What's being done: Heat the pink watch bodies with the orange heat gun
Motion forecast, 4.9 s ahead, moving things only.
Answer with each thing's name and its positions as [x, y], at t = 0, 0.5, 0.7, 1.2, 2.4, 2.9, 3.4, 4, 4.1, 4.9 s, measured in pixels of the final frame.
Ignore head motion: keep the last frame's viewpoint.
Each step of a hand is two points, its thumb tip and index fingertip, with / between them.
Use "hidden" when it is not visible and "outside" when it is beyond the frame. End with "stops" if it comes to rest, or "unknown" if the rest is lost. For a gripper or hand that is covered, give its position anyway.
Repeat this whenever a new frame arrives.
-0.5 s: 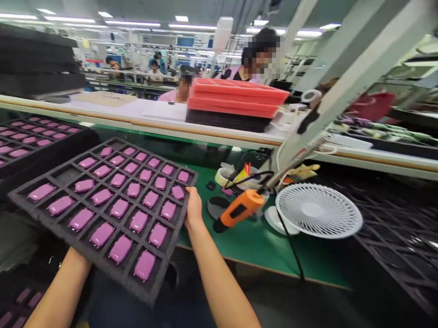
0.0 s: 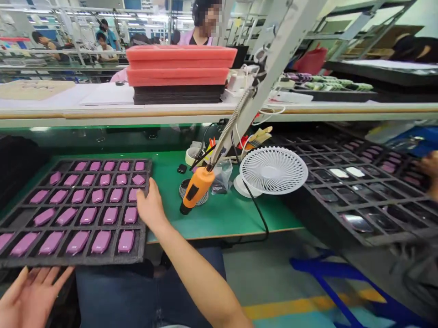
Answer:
black foam tray of pink watch bodies: [83, 208] [94, 191] stops
orange heat gun: [197, 189] [215, 192] [213, 193] [170, 183] [167, 187] [168, 186] [163, 185] stops
round black perforated dish: [190, 191] [190, 191] [190, 191] [193, 192] [191, 205] hidden hidden [194, 202] [192, 204] [190, 201]
pink watch body: [126, 241] [142, 214] [142, 214] hidden hidden hidden hidden hidden hidden hidden
right hand: [136, 191]/[146, 178] [196, 222]/[206, 201] [189, 218]/[187, 207] [188, 203]/[203, 184] [187, 216]/[193, 190] unknown

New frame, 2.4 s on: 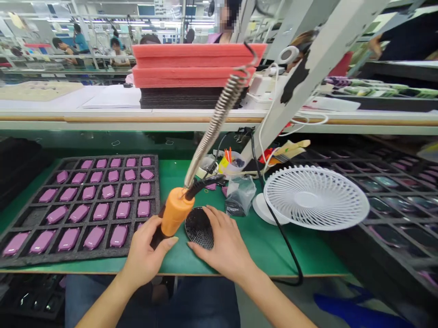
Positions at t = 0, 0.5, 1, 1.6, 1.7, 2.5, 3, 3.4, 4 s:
left hand: [175, 235]/[171, 225] [189, 245]/[183, 216] [184, 238]/[180, 219] [174, 236]/[171, 225] [173, 236]/[170, 225] [172, 236]/[169, 223] stops

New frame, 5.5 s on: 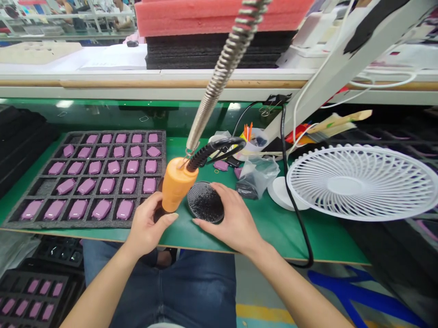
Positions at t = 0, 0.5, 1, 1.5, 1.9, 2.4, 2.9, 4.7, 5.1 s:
orange heat gun: [177, 185] [178, 184] [176, 184] [174, 184] [172, 183] [172, 183] [168, 183] hidden [265, 199]
round black perforated dish: [205, 203] [208, 204] [208, 203] [210, 198] [207, 199] [209, 200] [214, 210] stops
left hand: [176, 212]/[174, 200] [175, 212]/[174, 200] [175, 212]/[174, 200] [176, 211]/[174, 199] [175, 211]/[172, 199] [175, 211]/[173, 199] [175, 211]/[171, 198] [145, 205]/[149, 194] [148, 203]/[152, 186]
right hand: [197, 216]/[208, 184] [201, 222]/[208, 183] [198, 216]/[213, 186] [196, 214]/[218, 180] [195, 214]/[215, 180] [197, 217]/[214, 183] [222, 231]/[208, 194] unknown

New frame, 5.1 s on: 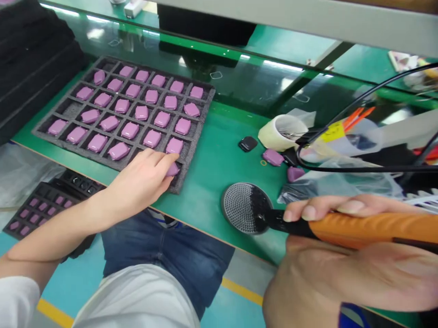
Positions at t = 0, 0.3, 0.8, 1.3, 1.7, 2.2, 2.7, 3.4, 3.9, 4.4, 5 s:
orange heat gun: [366, 233] outside [419, 267] [414, 265] [397, 269] [354, 250] [344, 246] [352, 249] [417, 260] [409, 256] [354, 240]
pink watch body: [172, 169] [208, 225] [208, 216] [208, 216] [212, 223] [212, 223] [213, 223] [213, 223] [209, 220] [212, 221] [214, 223]
left hand: [167, 173]/[176, 156] [204, 233]/[220, 225] [211, 226]/[219, 221] [211, 228]/[219, 222] [217, 234]/[223, 229] [219, 237]/[223, 230] [220, 237]/[223, 229] [221, 237]/[222, 230] [217, 231]/[220, 223] [214, 236]/[220, 228] [222, 242]/[223, 230]
right hand: outside/[349, 212] outside/[416, 223] outside/[377, 230] outside/[359, 225] unknown

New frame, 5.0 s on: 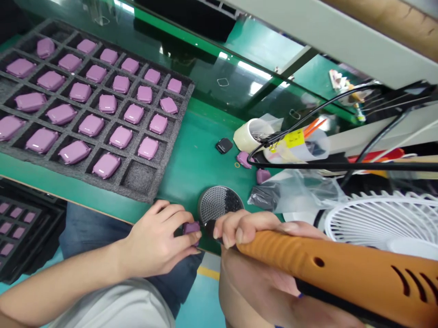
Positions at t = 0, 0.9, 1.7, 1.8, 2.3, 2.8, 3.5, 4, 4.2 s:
orange heat gun: [332, 269] [320, 272] [358, 264] [358, 265] [361, 271] [339, 282] [326, 280] [384, 277] [385, 270]
pink watch body: [191, 228] [191, 227] [193, 233] [194, 232] [191, 229] [192, 229] [192, 228] [187, 220] [186, 215]
left hand: [197, 247]/[199, 235] [198, 247]/[198, 235] [192, 244]/[196, 232] [188, 240]/[196, 233] [194, 240]/[202, 235] [197, 244]/[201, 236] [198, 240]/[201, 235] [195, 232]/[198, 225] [192, 227]/[197, 221]
right hand: [382, 321]/[294, 230] [359, 326]/[267, 227] outside/[303, 224] [402, 321]/[301, 223] outside/[313, 232] outside/[297, 240] outside/[270, 235] [401, 315]/[336, 228] [397, 310]/[333, 227]

